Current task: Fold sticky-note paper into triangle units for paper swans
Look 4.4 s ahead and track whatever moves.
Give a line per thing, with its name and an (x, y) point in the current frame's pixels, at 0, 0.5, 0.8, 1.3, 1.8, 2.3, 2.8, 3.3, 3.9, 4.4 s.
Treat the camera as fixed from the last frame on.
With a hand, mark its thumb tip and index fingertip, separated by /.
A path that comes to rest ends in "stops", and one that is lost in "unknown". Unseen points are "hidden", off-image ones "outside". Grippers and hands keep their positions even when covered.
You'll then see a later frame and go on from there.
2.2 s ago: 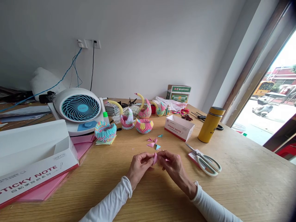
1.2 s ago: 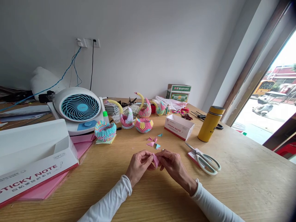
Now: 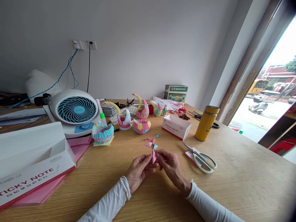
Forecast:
left hand: (153, 156)/(154, 158) (155, 159)/(156, 161) (154, 157)/(153, 162) (152, 154)/(155, 162) (157, 160)/(157, 160) (156, 159)/(159, 158) (157, 161)/(158, 160) (157, 159)/(158, 160) (156, 158)/(156, 161) (155, 161)/(154, 161)
right hand: (155, 154)/(152, 154) (155, 156)/(151, 157) (154, 157)/(151, 162) (155, 155)/(153, 160) (155, 156)/(153, 157) (156, 154)/(155, 154) (155, 155)/(153, 156) (155, 155)/(153, 156) (155, 156)/(153, 161) (154, 159)/(152, 159)

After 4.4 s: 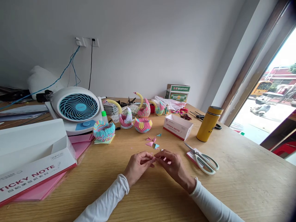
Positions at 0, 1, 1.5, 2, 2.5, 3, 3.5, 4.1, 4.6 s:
pink folded paper triangle: (155, 158) (151, 146) (150, 142) stops
left hand: (157, 161)/(156, 161) (148, 180)/(153, 170) (151, 153)/(152, 146) (157, 162)/(165, 151) (169, 165)/(170, 152) (166, 157)/(167, 152) (164, 152)/(167, 151) (164, 158)/(164, 150) (166, 165)/(163, 151)
right hand: (156, 159)/(153, 159) (156, 178)/(149, 173) (169, 153)/(163, 150) (171, 163)/(168, 153) (169, 162)/(166, 153) (173, 163)/(169, 150) (171, 152)/(167, 150) (173, 153)/(170, 150) (169, 163)/(168, 162)

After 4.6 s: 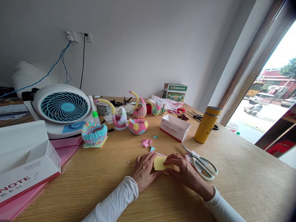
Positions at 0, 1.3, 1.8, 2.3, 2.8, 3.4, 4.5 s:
pink and yellow sticky-note stack: (162, 163) (163, 164) (164, 164) (163, 164) (163, 164) (162, 169) (162, 172)
left hand: (162, 172)/(159, 155) (162, 169)/(159, 156) (162, 170)/(160, 158) (164, 171)/(159, 154) (164, 174)/(158, 153) (160, 181)/(159, 158) (162, 177)/(159, 159)
right hand: (165, 170)/(164, 168) (174, 159)/(169, 160) (173, 160)/(170, 155) (173, 157)/(168, 156) (173, 157)/(168, 155) (168, 176)/(164, 163) (170, 163)/(166, 167)

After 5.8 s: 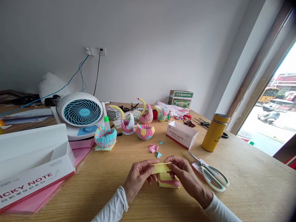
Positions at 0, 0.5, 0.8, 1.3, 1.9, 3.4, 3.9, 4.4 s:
left hand: (157, 167)/(160, 164) (155, 164)/(155, 167) (159, 169)/(158, 165) (161, 168)/(161, 170) (160, 168)/(161, 169) (161, 172)/(163, 173) (160, 169)/(161, 173) (158, 167)/(161, 169)
right hand: (167, 163)/(165, 167) (169, 167)/(164, 167) (166, 165)/(165, 169) (165, 168)/(163, 171) (164, 166)/(163, 172) (165, 171)/(163, 160) (163, 165)/(162, 157) (160, 164)/(160, 170)

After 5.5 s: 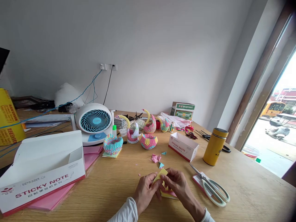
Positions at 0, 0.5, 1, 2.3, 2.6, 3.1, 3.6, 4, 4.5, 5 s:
left hand: (164, 179)/(165, 187) (162, 177)/(164, 184) (161, 172)/(161, 174) (159, 173)/(156, 177) (159, 172)/(157, 173) (158, 172)/(157, 171) (159, 173)/(157, 172) (157, 173)/(158, 174) (155, 174)/(156, 173) (159, 174)/(160, 171)
right hand: (161, 177)/(163, 182) (163, 169)/(169, 179) (162, 169)/(170, 176) (158, 172)/(160, 175) (159, 171)/(159, 174) (160, 171)/(160, 172) (159, 171)/(159, 172) (160, 172)/(159, 176) (160, 174)/(158, 174) (159, 173)/(158, 177)

